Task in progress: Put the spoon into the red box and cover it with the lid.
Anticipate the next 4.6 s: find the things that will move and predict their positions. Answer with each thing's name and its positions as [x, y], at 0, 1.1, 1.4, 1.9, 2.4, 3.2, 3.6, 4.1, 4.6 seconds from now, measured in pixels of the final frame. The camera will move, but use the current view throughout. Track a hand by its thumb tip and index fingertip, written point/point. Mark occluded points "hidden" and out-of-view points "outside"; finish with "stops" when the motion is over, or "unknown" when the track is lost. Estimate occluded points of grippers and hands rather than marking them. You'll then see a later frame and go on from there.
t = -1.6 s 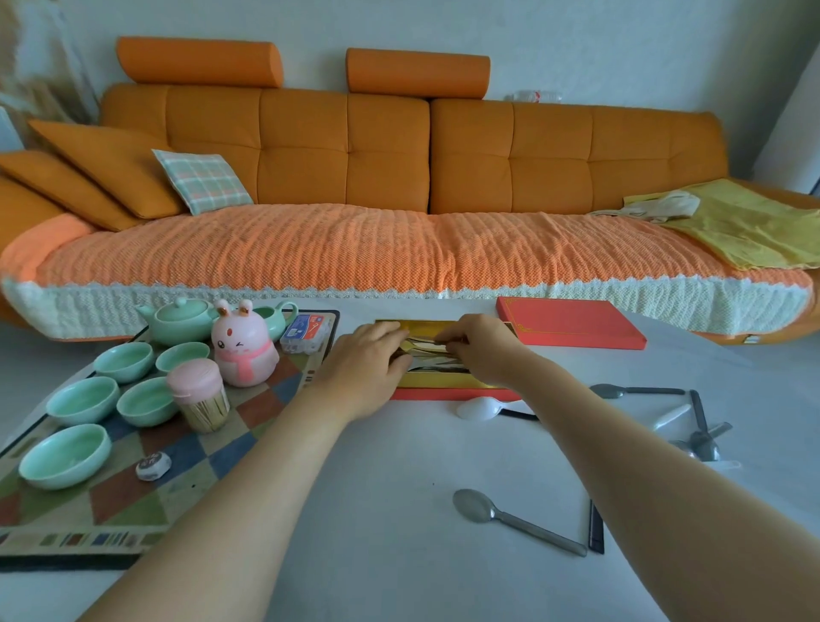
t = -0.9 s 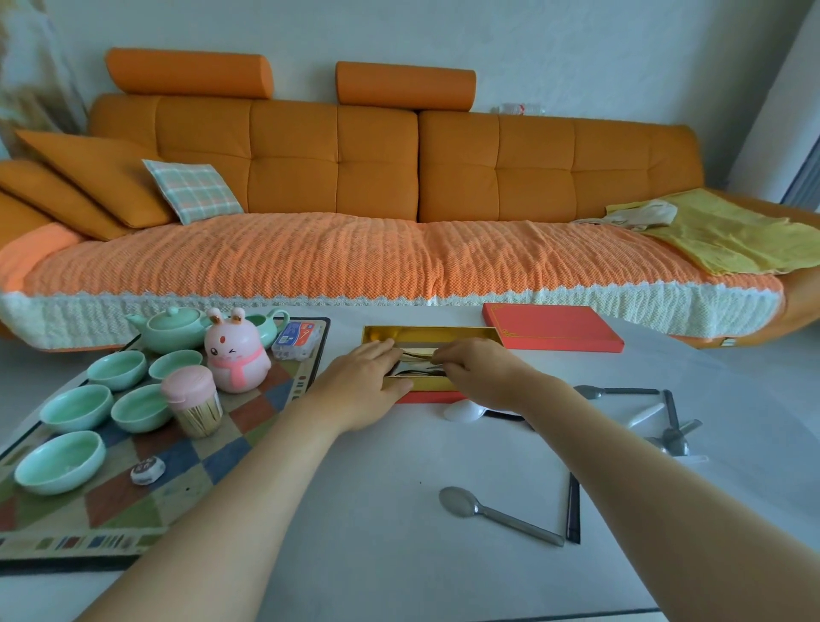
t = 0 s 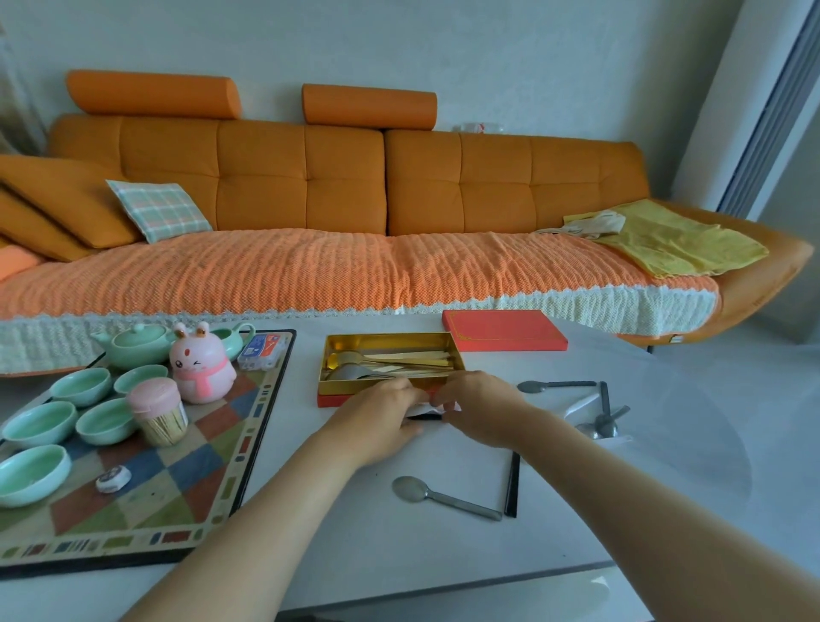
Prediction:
white plastic spoon: [438, 409] [388, 349] stops
small black plastic spoon: [429, 417] [429, 417] [429, 417] [429, 417] [447, 419] [382, 316] [377, 326] [390, 336] [392, 349]
left hand: [428, 417]/[439, 394] [375, 361]/[370, 335] [380, 361]/[374, 339] [421, 393]/[423, 398] [432, 423]/[442, 408] [391, 340]/[389, 368] [357, 322]/[365, 296] [366, 342]/[366, 322] [382, 357]/[381, 336]
right hand: [442, 406]/[429, 402] [425, 341]/[404, 345] [419, 346]/[403, 349] [449, 379]/[426, 391] [465, 417]/[445, 406] [385, 323]/[380, 330] [400, 327]/[381, 330] [420, 333]/[393, 335] [412, 348]/[392, 347]

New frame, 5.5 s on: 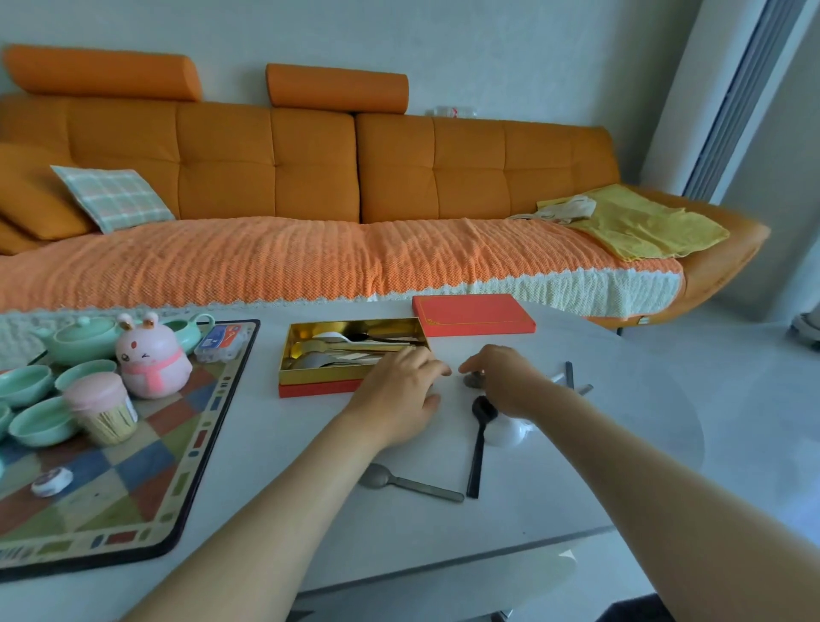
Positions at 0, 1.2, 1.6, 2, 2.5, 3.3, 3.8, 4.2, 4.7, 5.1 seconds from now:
gray plastic spoon: [482, 380] [361, 344] hidden hidden hidden hidden hidden hidden hidden hidden
large gray plastic spoon: [409, 485] [409, 485] [409, 485] [409, 485] [395, 463] [360, 339] [362, 350] hidden hidden hidden
large black plastic spoon: [479, 444] [479, 444] [479, 444] [479, 444] [479, 444] [479, 444] [479, 444] [479, 444] [482, 445] [433, 426]
left hand: [440, 384]/[451, 362] [337, 347]/[348, 334] [356, 362]/[365, 349] [357, 377]/[359, 383] [376, 463]/[379, 449] [328, 344]/[335, 325] [358, 370]/[358, 344] [372, 370]/[375, 341] [491, 456]/[465, 434] [425, 429]/[429, 419]
right hand: [487, 381]/[460, 380] [393, 340]/[369, 342] [390, 352]/[364, 363] [380, 376]/[372, 388] [375, 467]/[377, 460] [399, 334]/[374, 339] [389, 346]/[367, 356] [418, 342]/[388, 351] [498, 428]/[454, 419] [462, 410]/[428, 408]

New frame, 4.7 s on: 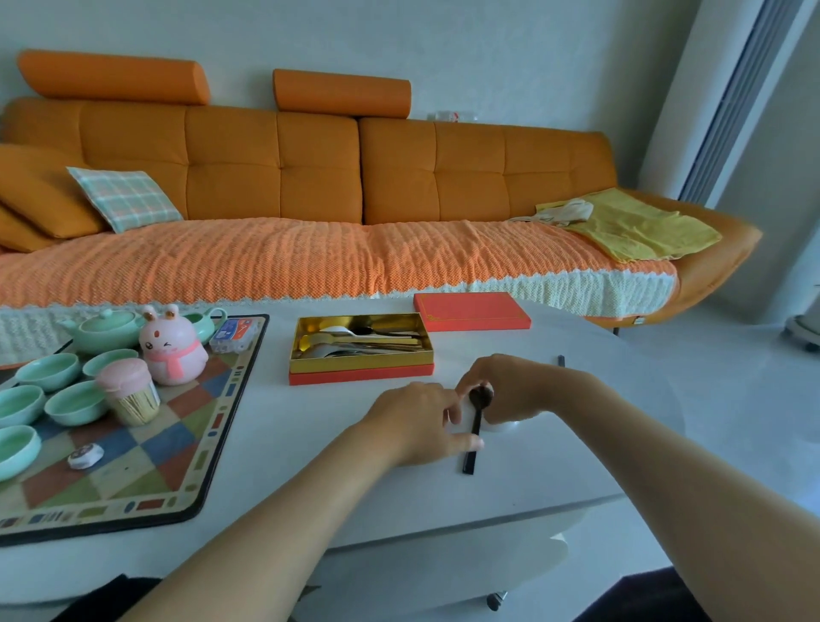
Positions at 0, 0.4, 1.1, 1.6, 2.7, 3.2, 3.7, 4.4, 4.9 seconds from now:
large black plastic spoon: [477, 425] [432, 408] [357, 358] [352, 319] [353, 320] [364, 319] [361, 327] stops
translucent white plastic spoon: [509, 423] [509, 423] [509, 423] [509, 423] [509, 423] [509, 423] [509, 423] [413, 354] [364, 325]
left hand: [485, 435]/[462, 418] [425, 412]/[428, 404] [357, 364]/[358, 360] [311, 294]/[317, 293] [349, 331]/[348, 316] [359, 328]/[358, 317] [442, 380]/[442, 368] [391, 336]/[396, 333] [331, 317]/[339, 310]
right hand: [492, 412]/[451, 404] [459, 396]/[427, 395] [387, 348]/[384, 319] [349, 306]/[348, 318] [389, 318]/[368, 327] [400, 313]/[370, 317] [470, 403]/[447, 390] [415, 371]/[406, 343] [406, 317]/[379, 323]

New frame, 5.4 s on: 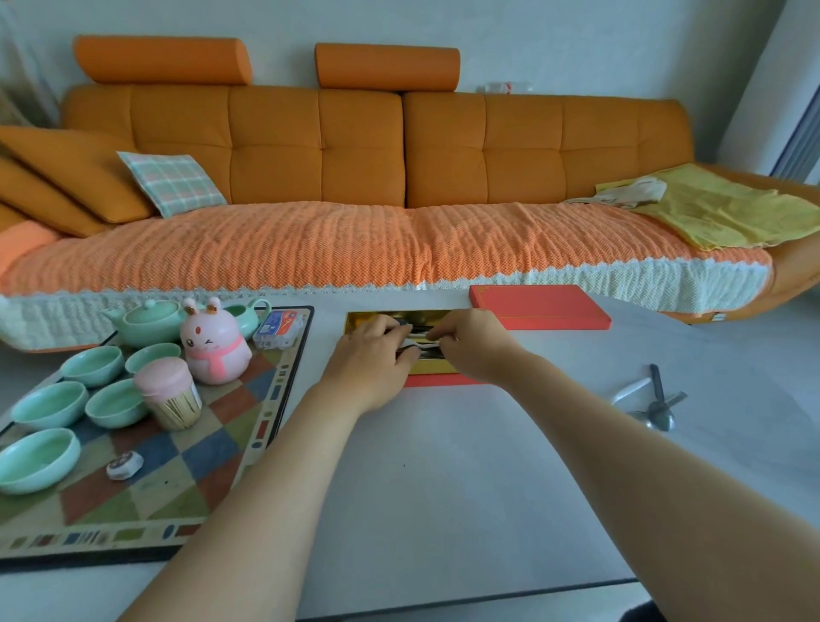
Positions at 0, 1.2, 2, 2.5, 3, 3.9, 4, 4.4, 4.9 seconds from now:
white plastic spoon: [627, 391] [558, 406] [446, 343] [419, 323] [421, 335] [410, 334] stops
dark gray plastic spoon: [659, 395] [659, 395] [659, 395] [659, 395] [659, 395] [659, 395] [659, 395] [668, 420] [531, 428]
smoky gray plastic spoon: [660, 408] [660, 408] [660, 408] [660, 408] [660, 408] [634, 409] [631, 409] [620, 410] [492, 408]
left hand: [415, 340]/[409, 322] [548, 420]/[545, 380] [399, 329]/[417, 328] [384, 302]/[387, 306] [408, 333]/[407, 317] [541, 375]/[544, 350] [587, 394]/[585, 368] [650, 418]/[641, 400] [512, 418]/[515, 410]
right hand: [453, 334]/[430, 338] [580, 406]/[541, 397] [476, 352]/[458, 338] [448, 323]/[428, 311] [454, 319]/[430, 322] [617, 358]/[563, 358] [654, 379]/[601, 371] [680, 410]/[643, 399] [531, 416]/[516, 414]

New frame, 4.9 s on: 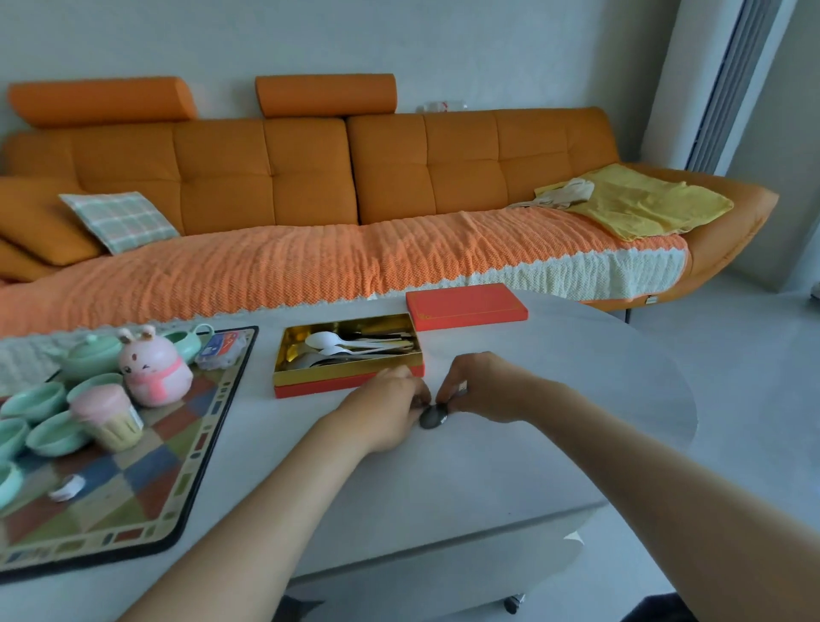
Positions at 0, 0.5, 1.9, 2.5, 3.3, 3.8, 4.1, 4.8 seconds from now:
dark gray plastic spoon: [442, 410] [358, 416] [366, 408] [367, 406] [356, 336] [354, 351] hidden hidden
smoky gray plastic spoon: [420, 399] [337, 412] [361, 355] hidden hidden hidden hidden hidden
left hand: [428, 404]/[434, 397] [340, 418]/[341, 404] [335, 365]/[346, 348] [352, 419]/[354, 404] [319, 346]/[319, 320] [344, 373]/[344, 339] [348, 366]/[340, 328] [451, 316]/[418, 288]
right hand: [446, 400]/[435, 401] [361, 412]/[352, 401] [392, 350]/[371, 365] [374, 398]/[366, 398] [386, 325]/[368, 329] [368, 350]/[342, 358] [395, 340]/[366, 323] [484, 327]/[507, 289]

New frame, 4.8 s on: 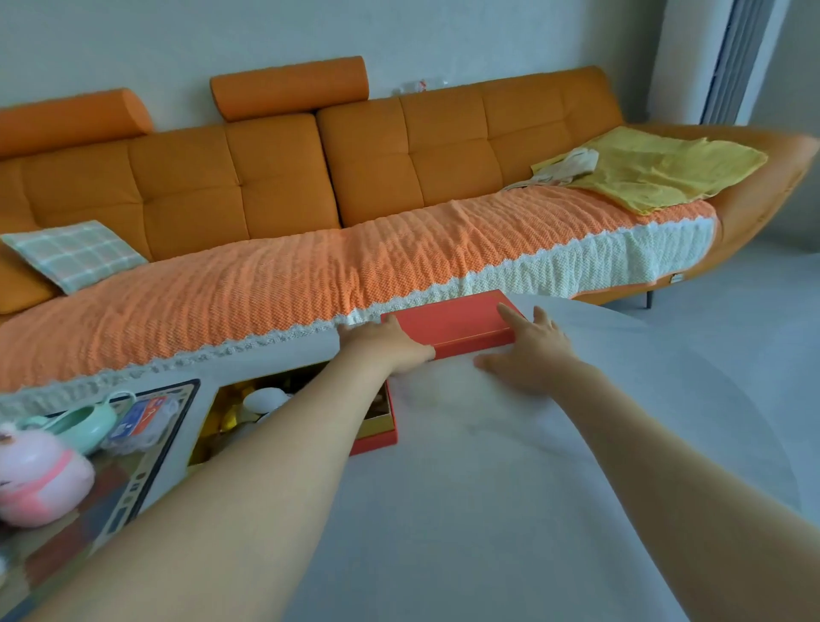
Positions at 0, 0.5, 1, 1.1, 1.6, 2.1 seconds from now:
red box lid: [451, 324] [427, 307] [277, 373] [267, 389] [278, 401] [290, 408]
left hand: [430, 349]/[388, 313] [411, 331]/[370, 295] [239, 409]/[209, 371] [224, 430]/[196, 390] [243, 441]/[212, 394] [229, 400]/[227, 378]
right hand: [475, 358]/[502, 302] [463, 341]/[474, 302] [350, 384]/[345, 348] [343, 399]/[336, 366] [357, 415]/[348, 385] [340, 391]/[346, 378]

